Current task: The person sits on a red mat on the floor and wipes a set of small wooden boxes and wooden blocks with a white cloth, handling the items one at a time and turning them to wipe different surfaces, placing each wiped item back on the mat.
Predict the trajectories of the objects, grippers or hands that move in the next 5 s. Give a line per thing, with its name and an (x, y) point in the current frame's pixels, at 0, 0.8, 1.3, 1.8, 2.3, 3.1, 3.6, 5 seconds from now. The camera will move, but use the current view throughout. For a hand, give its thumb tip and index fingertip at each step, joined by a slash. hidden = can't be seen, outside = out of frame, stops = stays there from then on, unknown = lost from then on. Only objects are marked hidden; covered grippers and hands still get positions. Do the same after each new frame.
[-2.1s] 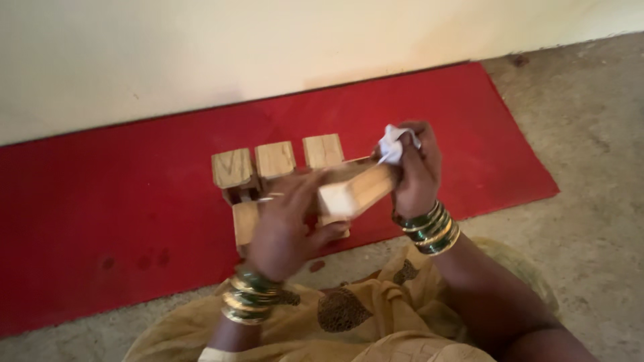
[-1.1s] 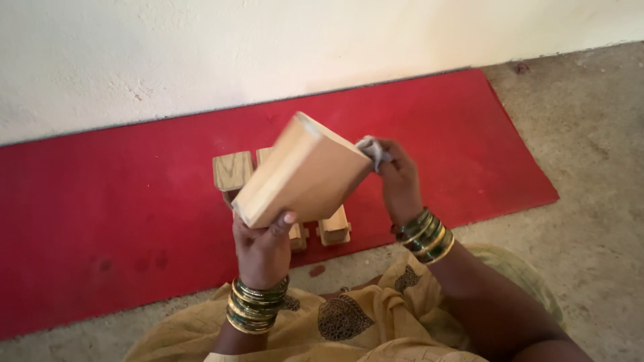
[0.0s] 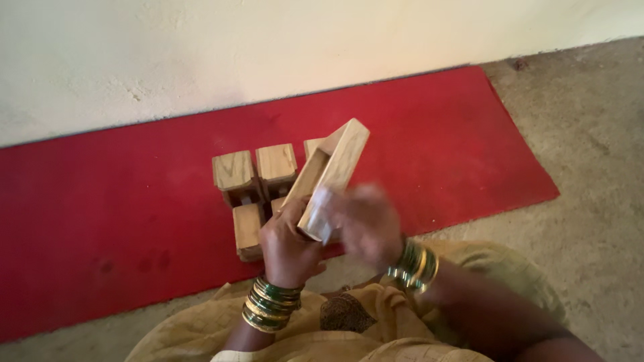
shallow wooden box: (325, 178) (302, 167) (323, 180) (323, 184) (326, 193) (329, 169) (407, 176) (402, 181)
white cloth: (323, 209) (364, 154) (378, 143) (393, 149) (356, 169) hidden hidden (332, 170)
wooden toy engine: (316, 153) (316, 153) (316, 153) (316, 153) (316, 153) (316, 153) (316, 153) (337, 175)
left hand: (324, 223)/(310, 197) (267, 197)/(264, 183) (273, 198)/(286, 187) (257, 197)/(284, 191) (298, 195)/(262, 168) (235, 185)/(239, 160) (246, 193)/(263, 180) (312, 204)/(334, 199)
right hand: (337, 206)/(326, 200) (371, 154)/(365, 141) (382, 146)/(375, 128) (397, 156)/(391, 144) (370, 166)/(357, 161) (339, 214)/(334, 205) (382, 179)/(390, 180) (359, 200)/(351, 184)

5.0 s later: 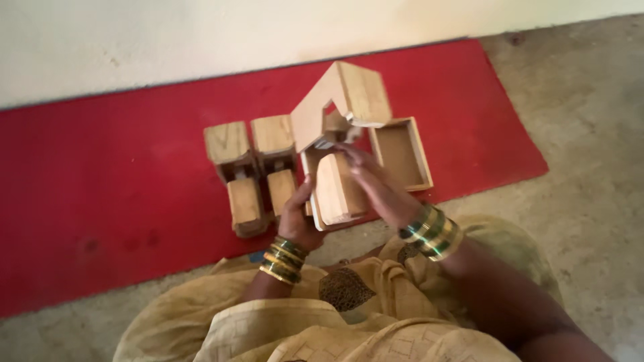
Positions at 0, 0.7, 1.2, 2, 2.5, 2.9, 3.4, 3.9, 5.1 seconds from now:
white cloth: (330, 141) (340, 168) (333, 157) (338, 152) (338, 151) (331, 156) (331, 156) (338, 172) (323, 216)
wooden toy engine: (337, 144) (311, 140) (330, 147) (342, 148) (336, 146) (335, 151) (340, 150) (362, 168) (276, 129)
left hand: (308, 176)/(330, 171) (287, 179)/(313, 171) (297, 184)/(324, 172) (308, 188)/(334, 181) (302, 187)/(328, 183) (302, 186)/(327, 181) (308, 185)/(331, 180) (327, 200)/(343, 195) (265, 172)/(308, 161)
right hand: (357, 172)/(348, 156) (351, 181)/(337, 179) (356, 171)/(344, 158) (340, 177)/(350, 143) (348, 173)/(347, 141) (346, 172)/(336, 160) (352, 169)/(345, 150) (345, 194)/(346, 168) (324, 243)/(317, 229)

